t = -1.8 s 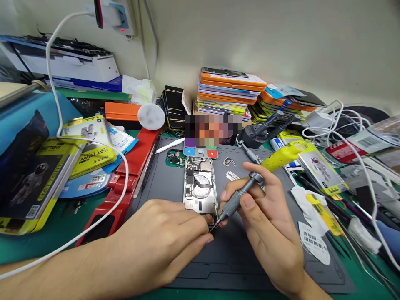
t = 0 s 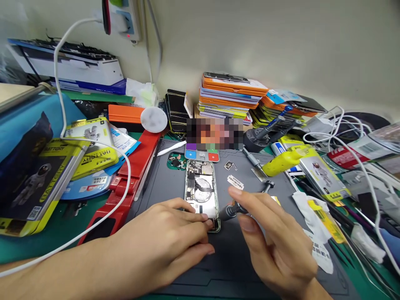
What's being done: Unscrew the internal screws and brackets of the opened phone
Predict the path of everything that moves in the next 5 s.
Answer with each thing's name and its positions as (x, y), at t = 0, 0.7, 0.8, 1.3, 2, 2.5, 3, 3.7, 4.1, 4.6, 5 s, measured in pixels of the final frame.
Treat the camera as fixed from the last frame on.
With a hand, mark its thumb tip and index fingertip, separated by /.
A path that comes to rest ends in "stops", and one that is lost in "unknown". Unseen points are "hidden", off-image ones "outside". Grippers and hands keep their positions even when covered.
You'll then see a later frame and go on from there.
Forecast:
grey precision screwdriver: (234, 210) (229, 210) (230, 208) (230, 211) (245, 187) (245, 194) (245, 192) (248, 193) (244, 191) stops
left hand: (213, 248)/(205, 250) (213, 243)/(208, 242) (214, 243)/(209, 243) (212, 217)/(197, 230) (211, 213)/(204, 217) (212, 208)/(210, 218) (212, 212)/(211, 217) (213, 208)/(212, 215) (214, 212)/(217, 217) (217, 218)/(219, 225) (219, 219)/(217, 224)
right hand: (245, 212)/(231, 191) (239, 213)/(227, 191) (233, 214)/(226, 191) (229, 214)/(226, 190) (257, 185)/(259, 160) (256, 194)/(258, 166) (255, 188)/(254, 164) (254, 190)/(259, 167) (255, 188)/(255, 165) (250, 186)/(250, 164) (252, 187)/(250, 164)

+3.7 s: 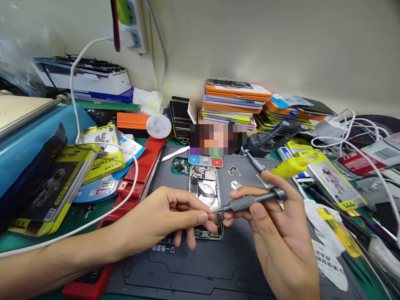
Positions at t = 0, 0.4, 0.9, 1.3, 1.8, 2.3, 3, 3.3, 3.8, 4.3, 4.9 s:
grey precision screwdriver: (250, 202) (246, 199) (246, 201) (244, 201) (249, 205) (227, 214) (212, 216) (235, 206) (249, 201) (246, 205) (245, 200)
left hand: (215, 216)/(214, 222) (216, 220)/(219, 224) (218, 226)/(220, 233) (219, 228)/(219, 232) (201, 267)/(214, 259) (195, 264)/(210, 249) (196, 261)/(208, 250) (199, 259)/(211, 249) (210, 227)/(213, 232) (215, 230)/(209, 237) (210, 222)/(217, 234)
right hand: (256, 199)/(261, 175) (256, 196)/(257, 173) (251, 194)/(253, 171) (254, 195)/(252, 171) (246, 204)/(268, 173) (227, 223)/(232, 197) (214, 222)/(213, 193) (231, 213)/(244, 181) (259, 199)/(266, 169) (254, 204)/(263, 175) (253, 197)/(258, 172)

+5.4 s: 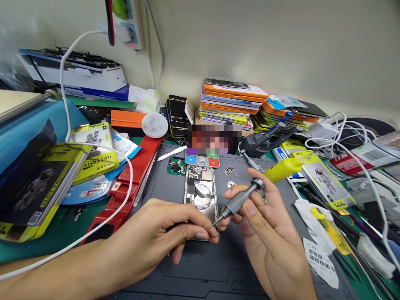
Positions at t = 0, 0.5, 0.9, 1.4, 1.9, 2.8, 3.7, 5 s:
grey precision screwdriver: (239, 201) (238, 202) (238, 200) (230, 217) (220, 214) (217, 212) (214, 226) hidden
left hand: (208, 227)/(218, 241) (208, 229)/(216, 243) (206, 228)/(212, 238) (194, 270)/(208, 251) (188, 268)/(205, 251) (199, 264)/(206, 253) (206, 253)/(196, 262) (212, 206)/(198, 204)
right hand: (247, 196)/(249, 171) (247, 197)/(247, 171) (245, 193)/(243, 168) (227, 224)/(238, 197) (221, 223)/(228, 196) (233, 224)/(215, 198) (231, 233)/(216, 205) unknown

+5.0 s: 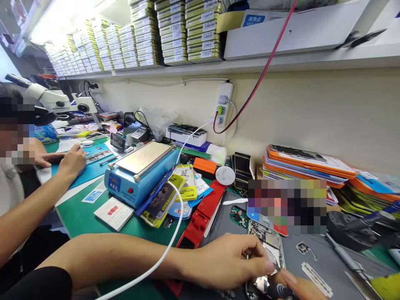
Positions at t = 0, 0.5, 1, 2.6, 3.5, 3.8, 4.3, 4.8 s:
grey precision screwdriver: hidden hidden (286, 292) hidden (287, 287) (286, 288) (280, 286) (281, 288)
left hand: (282, 275)/(264, 269) (270, 253)/(251, 272) (271, 252)/(249, 265) (278, 263)/(259, 265) (268, 259)/(246, 272) (264, 261)/(247, 272) (263, 259)/(246, 270) (272, 269)/(256, 269)

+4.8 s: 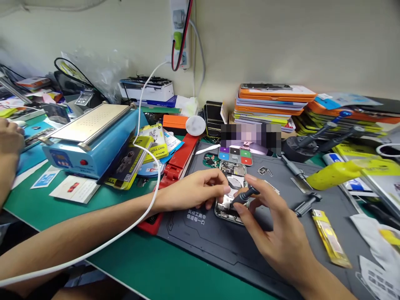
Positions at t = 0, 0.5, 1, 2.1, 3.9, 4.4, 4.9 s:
grey precision screwdriver: (244, 197) (273, 185) (276, 188) (280, 191) (254, 204) (255, 202) (255, 200)
left hand: (238, 186)/(226, 191) (236, 198)/(232, 198) (238, 199)/(236, 202) (240, 200)/(237, 203) (229, 178)/(231, 200) (228, 178)/(232, 199) (230, 182)/(230, 202)
right hand: (242, 201)/(246, 175) (275, 187)/(296, 161) (272, 192)/(293, 162) (279, 193)/(298, 168) (255, 216)/(258, 186) unknown

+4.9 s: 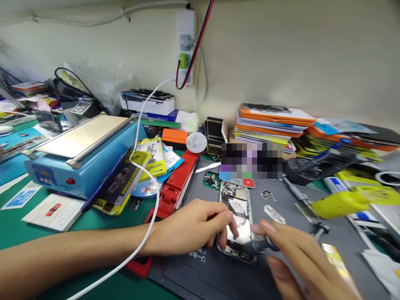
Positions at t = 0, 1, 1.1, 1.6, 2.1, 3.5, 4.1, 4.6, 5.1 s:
grey precision screwdriver: (262, 245) (259, 259) (258, 259) (256, 254) (257, 253) stops
left hand: (232, 214)/(232, 238) (238, 209)/(228, 238) (236, 205)/(228, 235) (225, 196)/(212, 224) (229, 200)/(216, 230) (229, 202)/(218, 233) (230, 203)/(218, 234) (231, 211)/(219, 237) (228, 196)/(219, 224)
right hand: (277, 253)/(259, 232) (270, 261)/(256, 246) (269, 262)/(255, 247) (272, 265)/(257, 243) (271, 259)/(257, 239) (271, 259)/(256, 241) (270, 260)/(257, 237) (271, 261)/(258, 240) (269, 261)/(256, 236)

